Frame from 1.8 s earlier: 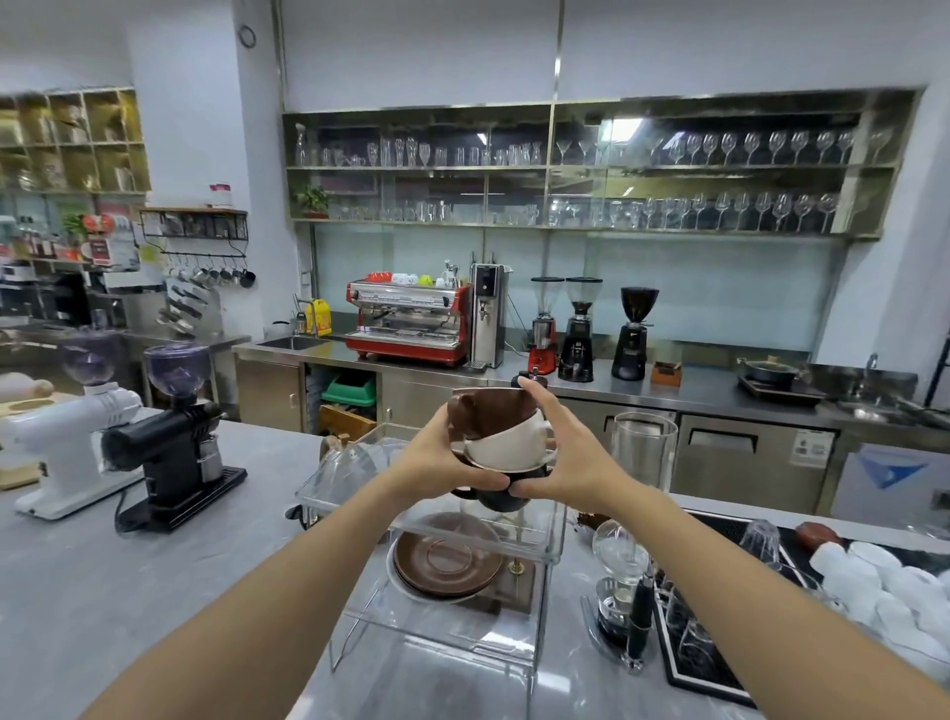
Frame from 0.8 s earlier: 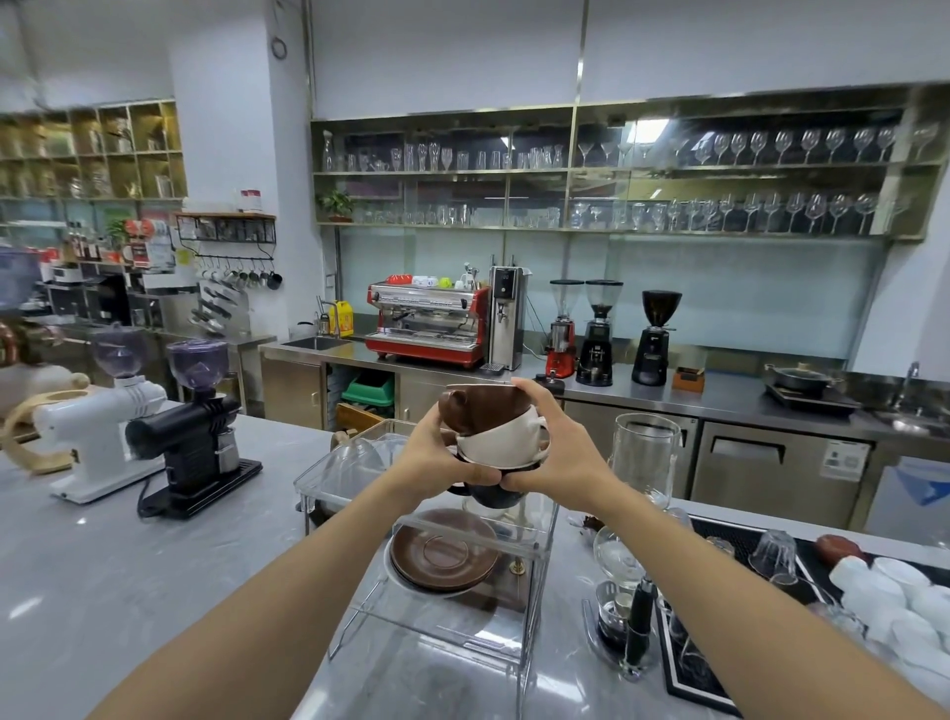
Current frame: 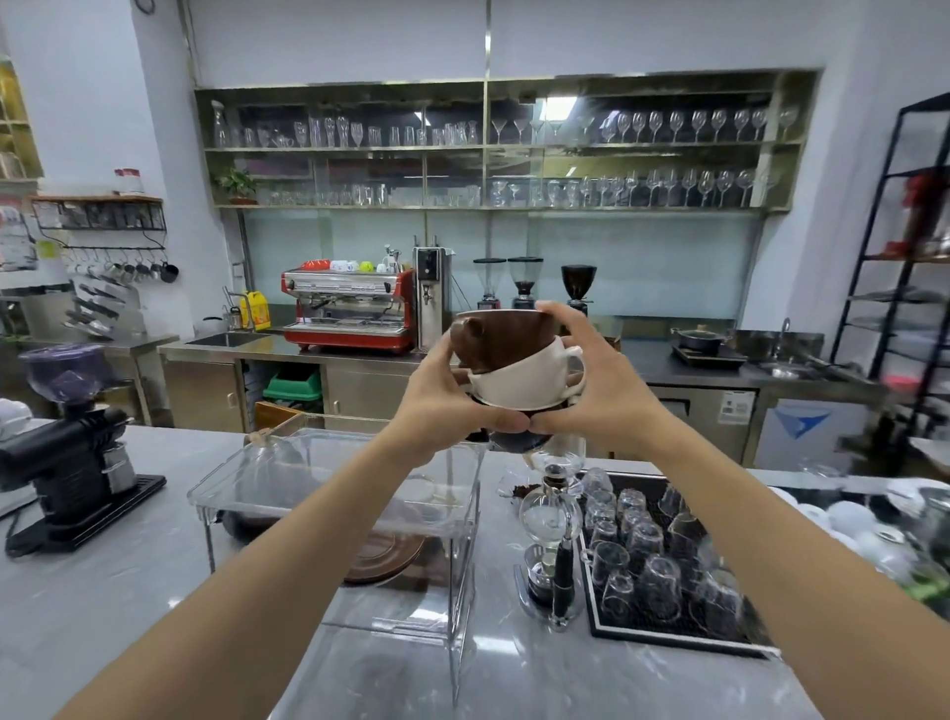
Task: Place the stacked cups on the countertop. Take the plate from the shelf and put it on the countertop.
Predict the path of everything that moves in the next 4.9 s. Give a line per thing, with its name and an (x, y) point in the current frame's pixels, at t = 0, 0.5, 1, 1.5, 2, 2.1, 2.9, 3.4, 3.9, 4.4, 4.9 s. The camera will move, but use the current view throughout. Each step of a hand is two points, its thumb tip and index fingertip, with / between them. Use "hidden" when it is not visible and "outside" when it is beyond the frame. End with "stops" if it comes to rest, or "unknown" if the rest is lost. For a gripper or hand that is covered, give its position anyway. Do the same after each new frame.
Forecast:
brown cup with white interior: (505, 338) (595, 399) (587, 495) (559, 584) (552, 613) stops
white cup: (522, 382) (617, 445) (614, 540) (586, 635) (580, 665) (580, 667) (577, 672) stops
black cup with white interior: (517, 434) (611, 484) (606, 574) (575, 667) (570, 697) (570, 698) (560, 701) stops
left hand: (524, 429)/(491, 343) (605, 502)/(586, 407) (621, 592)/(571, 479) (581, 690)/(541, 570) (574, 717)/(541, 606) (576, 717)/(541, 608) outside/(533, 632) outside/(530, 636) outside outside/(386, 699) (325, 687)/(305, 627)
right hand: (524, 420)/(537, 305) (621, 483)/(632, 368) (605, 578)/(620, 472) (584, 664)/(590, 565) (586, 699)/(581, 601) (585, 699)/(581, 602) (579, 696)/(585, 600) outside/(615, 624) outside outside (331, 718)/(354, 638)

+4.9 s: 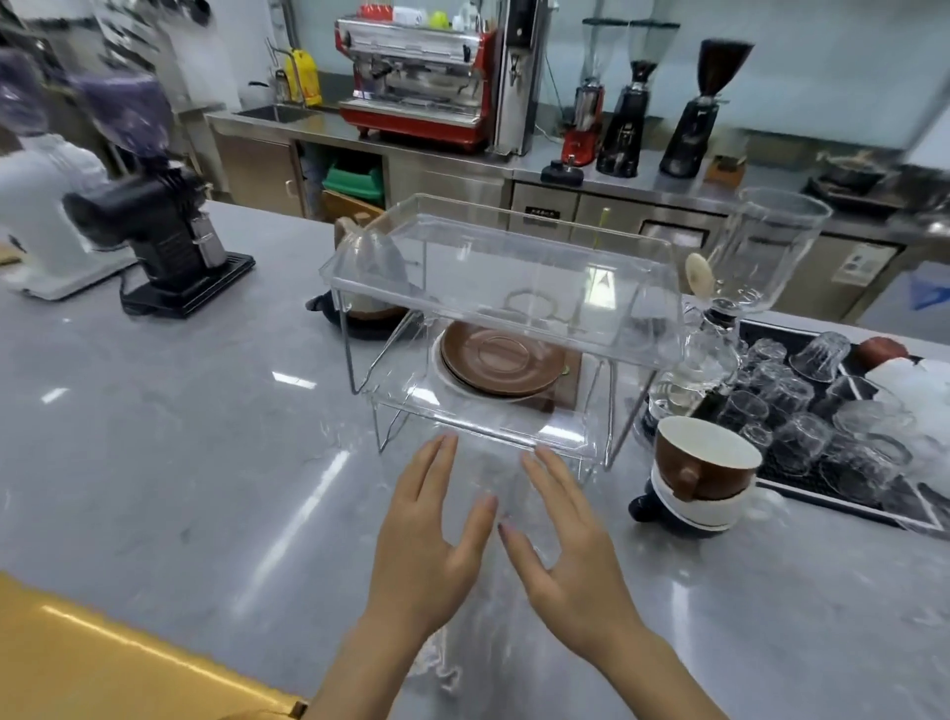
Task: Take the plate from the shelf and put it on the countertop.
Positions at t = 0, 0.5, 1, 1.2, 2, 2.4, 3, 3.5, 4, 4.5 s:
brown saucer: (505, 353) (505, 353) (502, 356) (501, 354) (489, 344) (479, 380) (455, 497) (531, 580) (678, 633) (806, 644)
stacked black and white saucers: (493, 390) (493, 390) (495, 404) (496, 403) (485, 395) (473, 437) (450, 582) (522, 681) outside outside
left hand: (488, 492)/(450, 430) (458, 369)/(433, 327) (455, 314)/(466, 326) (459, 312)/(467, 331) (436, 290)/(465, 312) (399, 342)/(434, 338) (348, 463)/(395, 436) (430, 527)/(471, 499) (573, 570)/(614, 545) (706, 575)/(746, 561)
right hand: (499, 522)/(518, 453) (519, 391)/(542, 348) (532, 322)/(550, 325) (539, 326)/(543, 325) (530, 321)/(527, 308) (522, 357)/(512, 343) (507, 476)/(508, 439) (592, 565)/(594, 526) (746, 629)/(743, 588) (877, 641)/(870, 603)

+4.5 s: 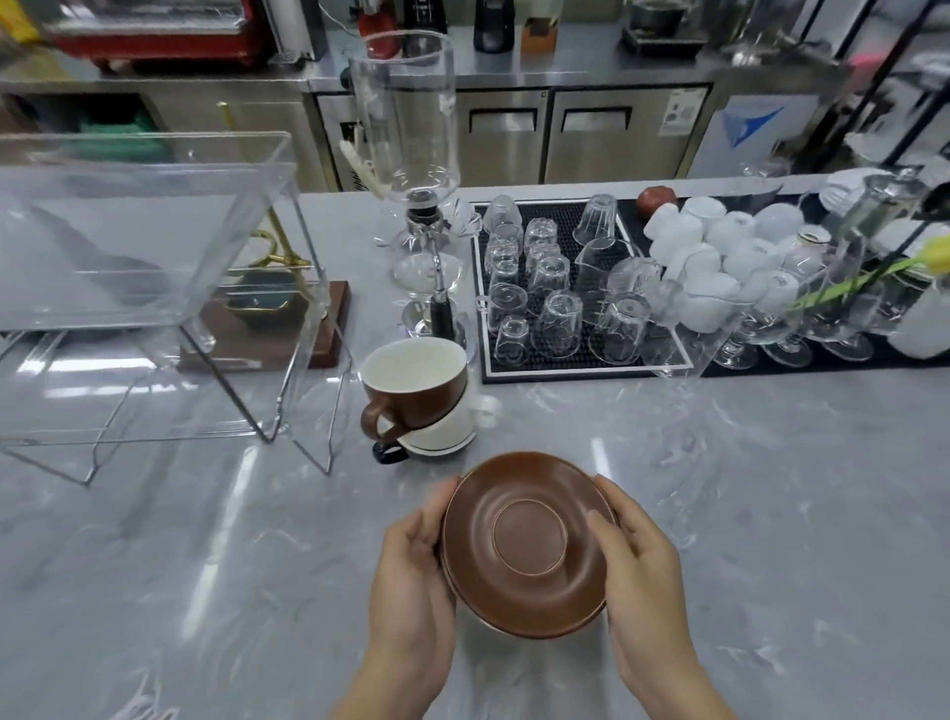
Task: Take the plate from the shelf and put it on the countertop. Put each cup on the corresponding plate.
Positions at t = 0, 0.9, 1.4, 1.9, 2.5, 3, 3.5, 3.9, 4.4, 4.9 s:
brown saucer: (528, 542) (585, 448) (588, 430) stops
stacked black and white saucers: (525, 635) (575, 512) (578, 491) (579, 492) (582, 413) stops
left hand: (423, 512)/(471, 479) (509, 434)/(527, 406) (532, 402)/(538, 390) (520, 427)/(532, 396) (497, 468)/(502, 441) (428, 509)/(446, 484) (344, 509)/(361, 479) (336, 477)/(350, 452) (423, 477)/(432, 488) (525, 454)/(532, 499)
right hand: (588, 516)/(588, 478) (630, 430)/(633, 402) (634, 410)/(632, 383) (637, 410)/(630, 382) (679, 426)/(675, 414) (618, 441)/(604, 426) (533, 448)/(524, 426) (515, 433)/(505, 413) (578, 425)/(564, 416) (665, 423)/(662, 471)

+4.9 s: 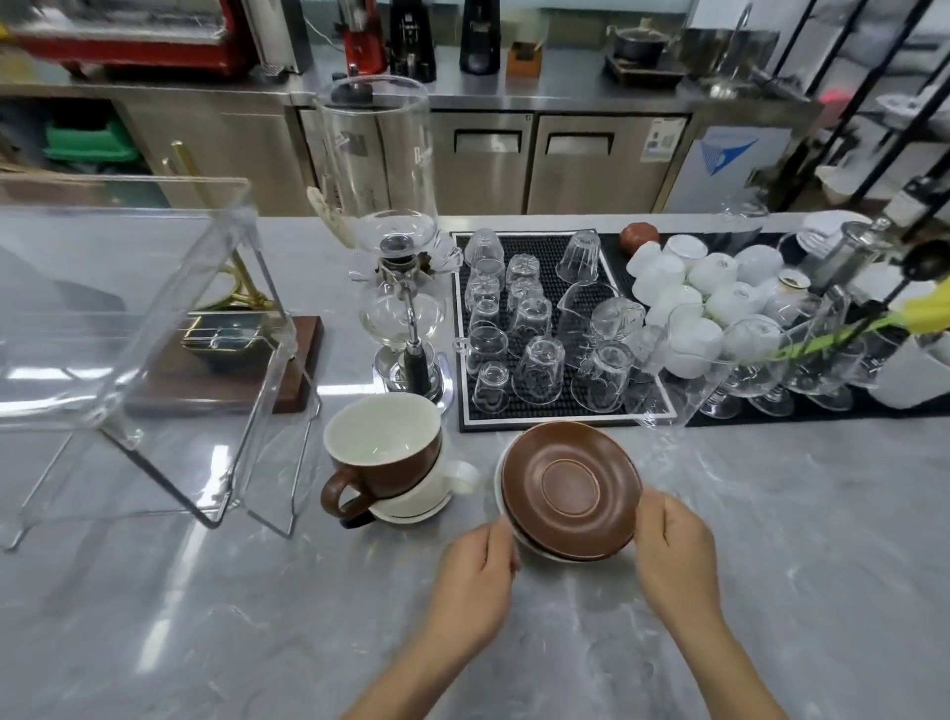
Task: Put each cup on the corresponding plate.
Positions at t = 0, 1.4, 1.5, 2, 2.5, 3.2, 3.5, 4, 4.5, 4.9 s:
brown saucer: (570, 488) (579, 508) (583, 518) (565, 579) (469, 646) (389, 684) stops
left hand: (503, 519)/(510, 573) (531, 527)/(513, 575) (532, 535)/(515, 583) (513, 612)/(479, 661) (394, 691)/outside outside outside outside stops
right hand: (650, 488)/(647, 540) (643, 498)/(681, 545) (650, 509)/(691, 559) (639, 574)/(687, 637) (541, 645)/outside (450, 684)/outside (445, 686)/outside (446, 684)/outside (443, 687)/outside (440, 685)/outside

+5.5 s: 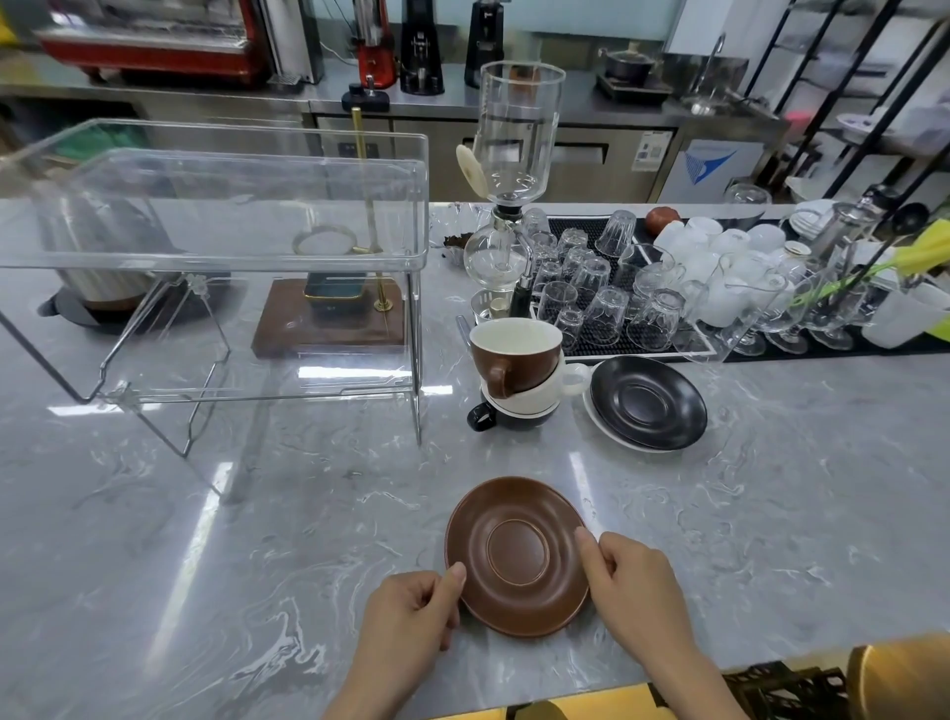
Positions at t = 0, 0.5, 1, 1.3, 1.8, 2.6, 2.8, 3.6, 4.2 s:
brown cup with white interior: (515, 355) (515, 355) (515, 355) (515, 355) (515, 355) (513, 350) (515, 343) (527, 386) (519, 468)
brown saucer: (518, 555) (518, 557) (511, 574) stops
left hand: (459, 563)/(451, 628) (457, 545)/(451, 580) (476, 487)/(464, 472) (495, 444)/(475, 419) (536, 379)/(476, 341) (541, 370)/(491, 328) (545, 365)/(488, 318) (555, 432)/(502, 356) (492, 532)/(495, 445)
right hand: (577, 532)/(611, 585) (586, 518)/(600, 559) (598, 449)/(599, 438) (595, 412)/(596, 393) (551, 370)/(566, 316) (544, 376)/(545, 343) (548, 374)/(554, 350) (559, 429)/(573, 404) (552, 526)/(560, 491)

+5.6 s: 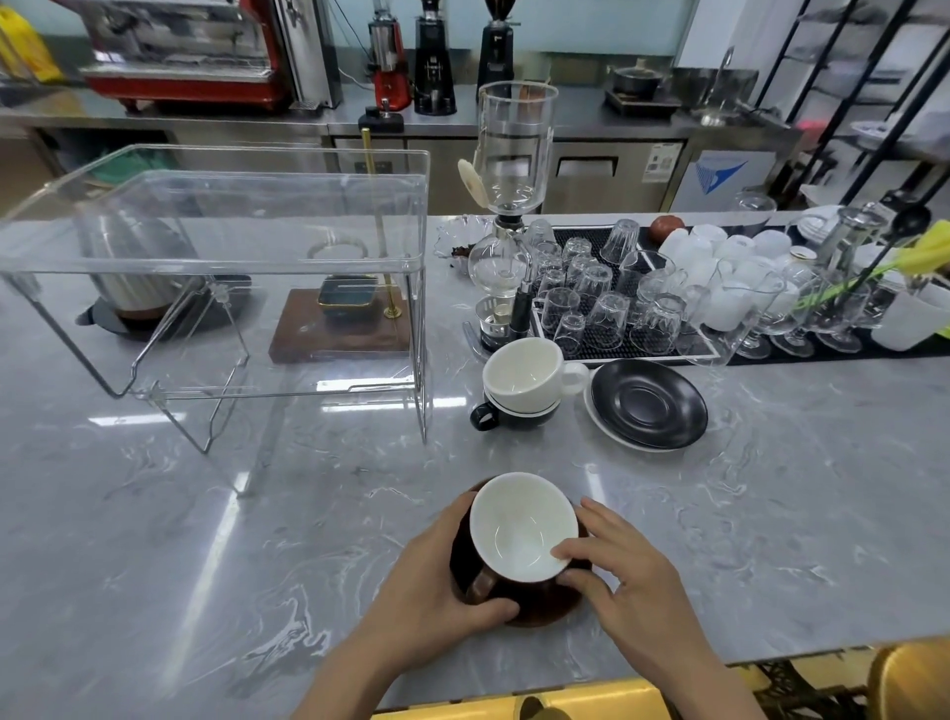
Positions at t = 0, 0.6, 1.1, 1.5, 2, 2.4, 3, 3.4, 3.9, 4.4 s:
white cup: (524, 376) (524, 376) (524, 376) (524, 376) (524, 376) (524, 376) (534, 353) (532, 355) (543, 349) (616, 378)
left hand: (515, 608)/(501, 494) (527, 586)/(485, 464) (527, 578)/(489, 466) (517, 520)/(482, 441) (517, 449)/(483, 390) (538, 406)/(492, 358) (557, 394)/(511, 321) (559, 398)/(501, 330) (564, 396)/(505, 321) (631, 433)/(577, 356)
right hand: (560, 578)/(551, 554) (538, 578)/(573, 464) (543, 575)/(566, 483) (554, 544)/(572, 465) (581, 471)/(578, 422) (596, 406)/(591, 372) (571, 377)/(563, 364) (568, 374)/(571, 376) (587, 371)/(588, 376) (664, 399)/(663, 421)

